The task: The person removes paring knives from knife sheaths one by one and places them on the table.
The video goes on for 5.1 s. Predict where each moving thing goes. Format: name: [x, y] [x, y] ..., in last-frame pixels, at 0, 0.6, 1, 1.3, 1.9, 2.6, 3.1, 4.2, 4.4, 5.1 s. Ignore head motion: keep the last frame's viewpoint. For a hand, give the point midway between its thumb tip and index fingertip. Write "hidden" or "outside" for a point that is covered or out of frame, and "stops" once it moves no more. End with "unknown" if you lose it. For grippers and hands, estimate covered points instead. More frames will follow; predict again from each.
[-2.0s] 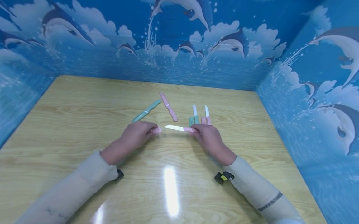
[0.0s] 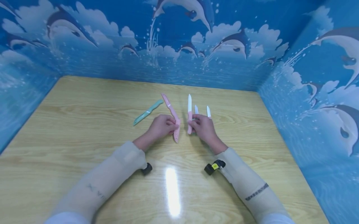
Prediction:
pink paring knife: [190, 113] [188, 119] [187, 120] [186, 121] [185, 121] [186, 121] [186, 131] stops
left hand: [176, 125] [178, 125] [178, 127] [179, 128] [179, 126] [179, 123] [177, 118] [166, 104] stops
right hand: [188, 120] [187, 120] [186, 120] [185, 122] [185, 122] [185, 123] [186, 122] [175, 115] stops

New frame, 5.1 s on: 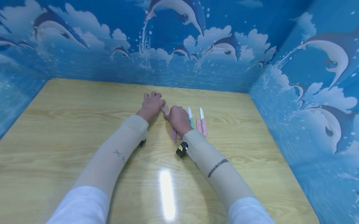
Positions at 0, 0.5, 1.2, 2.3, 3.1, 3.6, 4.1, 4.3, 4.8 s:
pink paring knife: [165, 111] [166, 110] [171, 107] [172, 131] [170, 146] [172, 145] stops
pink knife sheath: hidden hidden [164, 104] [159, 130] [157, 146] stops
left hand: [161, 107] [161, 105] [162, 105] [160, 130] [158, 146] stops
right hand: [167, 118] [167, 115] [174, 111] [179, 133] [177, 147] [179, 145] stops

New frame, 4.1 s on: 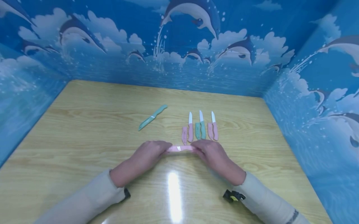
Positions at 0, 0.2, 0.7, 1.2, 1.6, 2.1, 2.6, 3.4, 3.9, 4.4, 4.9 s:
pink paring knife: [183, 148] [183, 149] [184, 148] [184, 148] [185, 148] [185, 148] [186, 148] [189, 146] [190, 146] [191, 146] [193, 143]
right hand: [191, 149] [192, 149] [192, 149] [193, 149] [194, 149] [195, 149] [195, 149] [199, 147] [200, 146] [201, 145] [204, 144]

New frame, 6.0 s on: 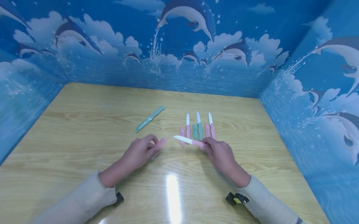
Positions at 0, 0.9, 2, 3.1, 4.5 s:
pink paring knife: [191, 141] [199, 135] [197, 131] [181, 122] [172, 129]
pink knife sheath: [159, 147] [159, 145] [160, 143] [164, 133] [166, 136]
left hand: [158, 148] [158, 145] [159, 142] [163, 130] [164, 131]
right hand: [201, 146] [198, 146] [194, 142] [180, 131] [173, 131]

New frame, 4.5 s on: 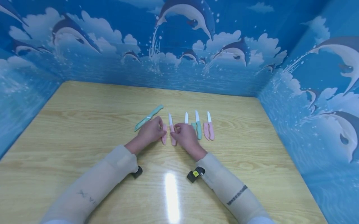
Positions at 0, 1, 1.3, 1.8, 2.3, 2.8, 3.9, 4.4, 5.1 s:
pink paring knife: [172, 128] [172, 129] [171, 137] stops
green paring knife: [151, 114] [151, 114] [151, 114] [151, 114] [151, 114] [151, 115] [149, 117] [153, 117] [163, 125]
green knife sheath: [141, 123] [141, 123] [141, 123] [141, 123] [141, 123] [142, 122] [141, 121] [142, 121] [151, 127]
left hand: [163, 130] [163, 134] [161, 132] [154, 127] [146, 122] [141, 125] [138, 125] [138, 124] [148, 128]
right hand: [172, 130] [173, 131] [173, 128] [166, 122] [160, 114] [157, 110] [155, 112] [160, 114] [172, 126]

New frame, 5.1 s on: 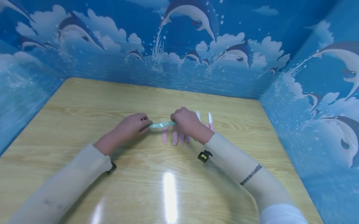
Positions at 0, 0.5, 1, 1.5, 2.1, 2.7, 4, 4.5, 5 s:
green paring knife: [165, 124] [171, 136] [175, 144] [176, 145] [176, 146] [177, 147] [179, 147] [183, 147] [188, 144]
green knife sheath: [154, 126] [160, 138] [164, 143] [163, 145] [163, 146] [163, 146] [160, 147] [158, 145] [155, 142]
left hand: [150, 127] [156, 138] [160, 144] [160, 145] [160, 146] [159, 147] [156, 146] [154, 145] [152, 144]
right hand: [173, 126] [178, 138] [183, 145] [184, 146] [186, 147] [186, 148] [190, 149] [194, 148] [198, 146]

